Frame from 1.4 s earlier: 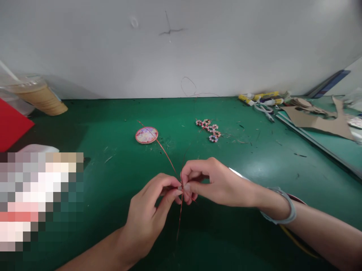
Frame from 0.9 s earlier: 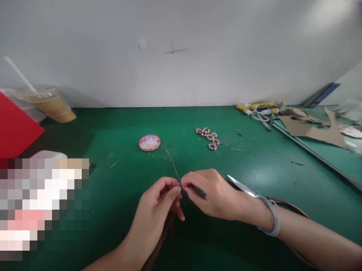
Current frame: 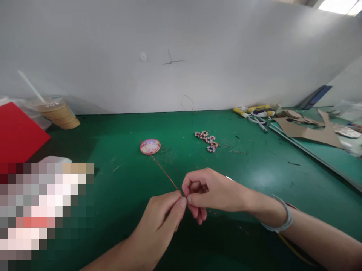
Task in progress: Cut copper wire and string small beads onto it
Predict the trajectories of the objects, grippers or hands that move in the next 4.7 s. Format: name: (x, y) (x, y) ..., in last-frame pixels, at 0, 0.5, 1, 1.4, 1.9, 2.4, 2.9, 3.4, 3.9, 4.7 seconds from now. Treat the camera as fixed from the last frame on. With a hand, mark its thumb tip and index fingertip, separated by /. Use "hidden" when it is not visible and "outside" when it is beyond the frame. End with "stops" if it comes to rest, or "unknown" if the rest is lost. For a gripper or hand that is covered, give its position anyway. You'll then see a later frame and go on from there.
thin copper wire with beads: (184, 196) (186, 189) (185, 193) (185, 191) (181, 186) (182, 193) (180, 185) (179, 193) (183, 193) (175, 184)
left hand: (185, 197)/(184, 224) (177, 187)/(182, 206) (182, 192)/(185, 200) (188, 191)/(184, 195) (181, 187)/(179, 189) (182, 194)/(178, 196) (178, 183)/(181, 183) (176, 187)/(180, 197) (183, 192)/(181, 199) (176, 182)/(176, 188)
right hand: (191, 203)/(187, 201) (192, 194)/(191, 192) (189, 194)/(189, 194) (188, 188)/(188, 189) (183, 190)/(184, 192) (182, 194)/(184, 198) (180, 187)/(185, 186) (180, 201)/(181, 197) (189, 198)/(196, 201) unknown

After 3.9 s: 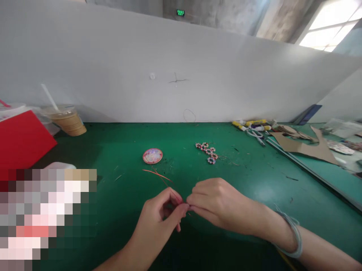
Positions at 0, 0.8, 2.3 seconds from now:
thin copper wire with beads: (186, 204) (178, 195) (183, 196)
left hand: (186, 203)/(183, 210) (179, 192)/(179, 199) (184, 197)/(184, 196)

